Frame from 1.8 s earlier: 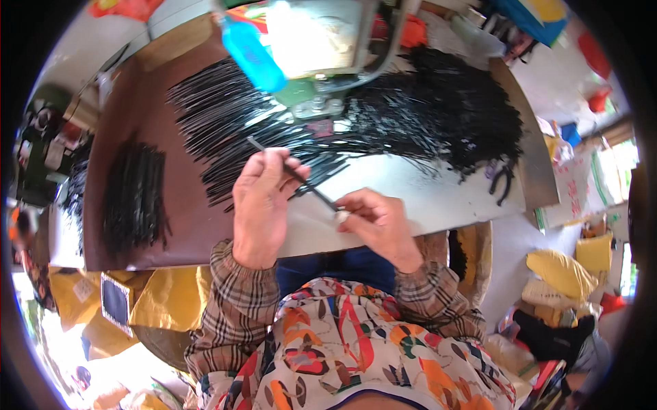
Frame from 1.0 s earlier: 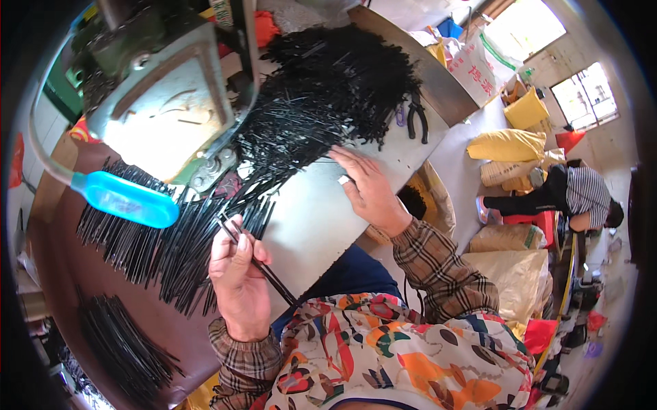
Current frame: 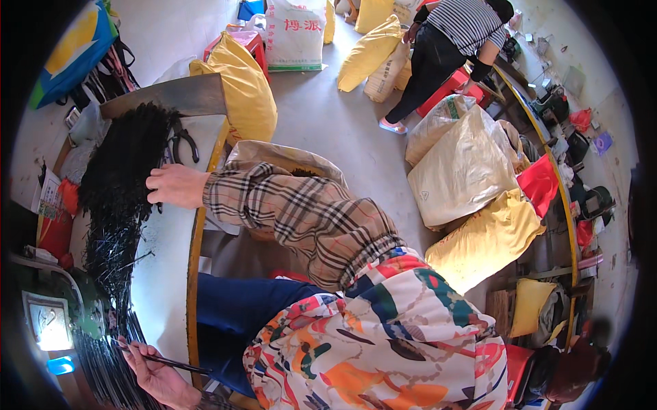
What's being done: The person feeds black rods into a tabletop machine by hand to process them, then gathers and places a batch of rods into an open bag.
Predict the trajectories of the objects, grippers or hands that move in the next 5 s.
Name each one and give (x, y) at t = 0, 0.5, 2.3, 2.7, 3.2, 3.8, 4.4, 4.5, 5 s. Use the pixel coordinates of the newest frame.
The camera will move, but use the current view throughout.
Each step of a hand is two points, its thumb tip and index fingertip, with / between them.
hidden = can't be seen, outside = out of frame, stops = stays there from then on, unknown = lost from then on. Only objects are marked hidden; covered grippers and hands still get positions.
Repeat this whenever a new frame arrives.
black hinged rod assembly: (162, 360) (172, 371) (132, 318) (144, 334) (145, 361) (151, 374) (143, 356) stops
thin black wire rod: hidden hidden hidden hidden hidden (155, 329) (152, 335) (151, 338) (147, 341)
left hand: (130, 353)/(121, 337) (134, 362)/(126, 348) (123, 307)/(116, 300) (132, 324)/(122, 309) (134, 350)/(119, 332) (125, 354)/(117, 347) (121, 338)/(113, 327) stops
right hand: (166, 201)/(160, 201) (159, 213)/(152, 215) (151, 243)/(151, 239) (155, 238)/(155, 235) (144, 224)/(141, 221) (116, 334)/(117, 328) (114, 323)/(117, 323) (115, 329)/(117, 328) (113, 330)/(116, 331)

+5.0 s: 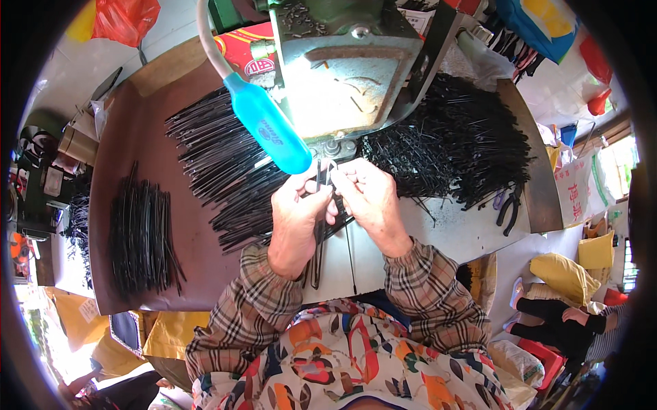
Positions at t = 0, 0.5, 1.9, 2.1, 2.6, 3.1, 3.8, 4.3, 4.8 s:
black hinged rod assembly: (319, 225) (321, 220) (314, 217) (312, 215) (316, 210) (318, 209) (318, 208) (300, 220) hidden
thin black wire rod: (348, 234) (347, 229) (342, 226) (331, 224) (328, 219) (331, 220) (340, 218) (304, 221) hidden
left hand: (332, 189)/(330, 166) (334, 182)/(331, 161) (321, 218)/(323, 208) (321, 217)/(323, 208) (326, 209)/(327, 196) (327, 206)/(331, 195) (326, 207)/(337, 201) (295, 239)/(297, 228) (151, 247)/(140, 223)
right hand: (336, 177)/(334, 180) (338, 169)/(335, 173) (340, 152)/(335, 158) (336, 156)/(330, 161) (335, 162)/(329, 161) (336, 158)/(331, 161) (338, 157)/(335, 162) (310, 193)/(309, 195) (384, 213)/(384, 205)

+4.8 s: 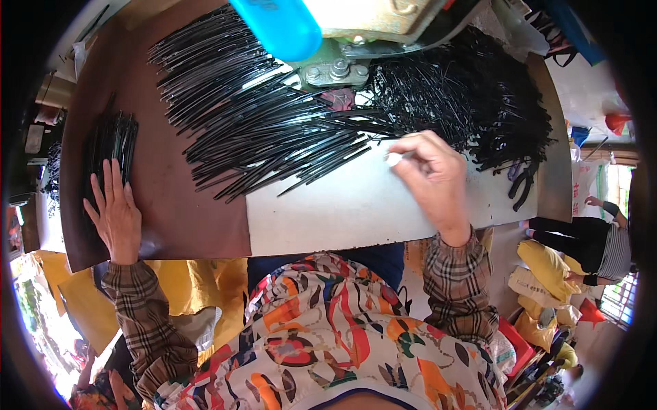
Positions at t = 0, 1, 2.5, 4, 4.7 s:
short black rod: hidden (310, 170) (307, 120) (332, 84) (384, 129)
left hand: (125, 185)/(115, 159) (313, 173)/(318, 161) (312, 121)/(317, 110) (316, 87)/(333, 69) (359, 112)/(368, 115)
right hand: (396, 156)/(397, 147) (443, 166)/(451, 164) (366, 125)/(366, 121) (364, 82)/(361, 82) (403, 138)/(401, 107)

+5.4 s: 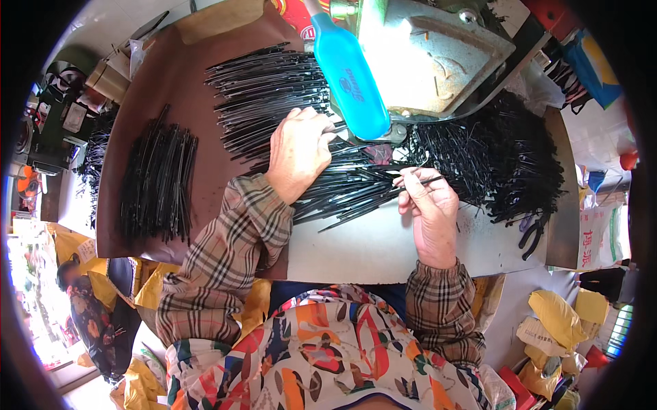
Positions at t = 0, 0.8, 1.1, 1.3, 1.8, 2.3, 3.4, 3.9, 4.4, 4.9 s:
short black rod: (419, 182) (413, 189) (410, 189) (399, 195) (401, 164) (402, 163) (398, 158) (402, 154) stops
long black channel rod: hidden hidden hidden (311, 120) (362, 155) (364, 155) (368, 141) stops
left hand: (328, 138)/(330, 128) (299, 134)/(303, 126) (302, 133)/(307, 123) (308, 127)/(315, 119) (368, 160)/(375, 146) (370, 159)/(373, 145) (367, 152)/(369, 133) (365, 150)/(378, 130) (365, 147)/(377, 130) (360, 161)/(379, 132)
right hand: (410, 178)/(405, 176) (402, 185)/(397, 182) (401, 185)/(395, 181) (396, 176)/(387, 173) (390, 157)/(380, 155) (393, 156)/(382, 155) (395, 144)/(384, 146) (397, 142)/(386, 146) (396, 141)/(386, 142) (398, 139)/(390, 147)

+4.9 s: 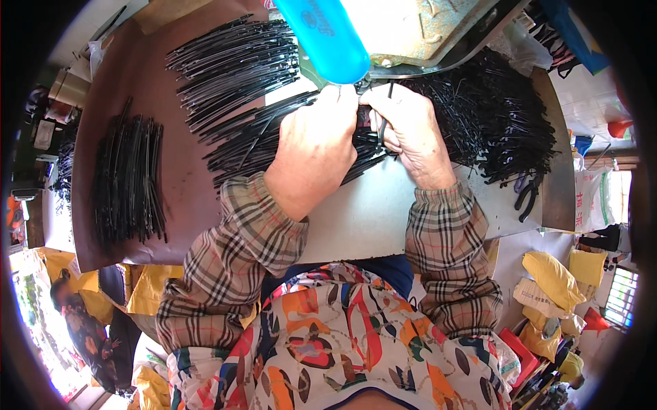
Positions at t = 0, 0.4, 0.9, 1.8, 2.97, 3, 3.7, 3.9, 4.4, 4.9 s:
short black rod: (385, 115) (383, 107) (392, 107) (400, 99) (405, 94) (409, 102) (337, 196) (337, 195) (334, 197) (325, 202)
long black channel rod: (348, 102) (347, 106) (347, 111) (355, 95) (368, 84) (371, 91) (333, 172) (337, 175) (345, 166) (336, 169)
thin black wire rod: hidden hidden hidden hidden hidden hidden hidden hidden (409, 163) (363, 183)
left hand: (337, 124)/(356, 90) (339, 124)/(358, 90) (332, 122)/(335, 121) (336, 106)/(340, 98) (350, 69)/(334, 90) (351, 83)/(340, 96) (318, 145)/(338, 130) (336, 145)/(346, 130) (363, 140)/(361, 114) (354, 133)/(355, 107)
right hand: (378, 97)/(369, 106) (375, 97)/(364, 104) (391, 96)/(389, 98) (395, 88)/(395, 92) (404, 89)/(403, 84) (407, 96)/(406, 91) (494, 192)/(499, 183) (498, 192)/(498, 181) (418, 178)/(415, 163) (364, 114)/(359, 117)

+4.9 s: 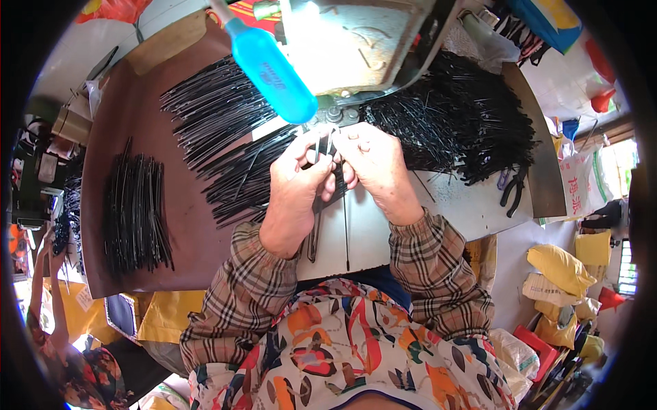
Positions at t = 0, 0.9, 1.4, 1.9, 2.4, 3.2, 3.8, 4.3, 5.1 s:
short black rod: (312, 223) (314, 225) (317, 209) (315, 214) (313, 197) (321, 189) (323, 186) (321, 190) hidden
long black channel rod: (319, 193) (321, 187) (322, 168) (318, 184) (312, 172) (319, 167) (320, 164) (317, 166) hidden
thin black wire rod: (345, 203) (342, 203) (346, 189) (349, 197) (330, 194) (345, 190) (351, 190) (336, 189) hidden
left hand: (331, 159)/(331, 134) (334, 152)/(336, 129) (338, 134)/(342, 121) (328, 162)/(336, 157) (323, 177)/(329, 171) (329, 165)/(339, 159) (330, 167)/(340, 161) (326, 173)/(336, 168) (152, 228)/(138, 209)
right hand: (338, 140)/(335, 143) (340, 138)/(336, 143) (344, 118)/(338, 125) (342, 116)/(341, 130) (342, 125)/(336, 128) (347, 118)/(338, 121) (345, 118)/(340, 126) (344, 122)/(337, 124) (339, 150)/(337, 150)

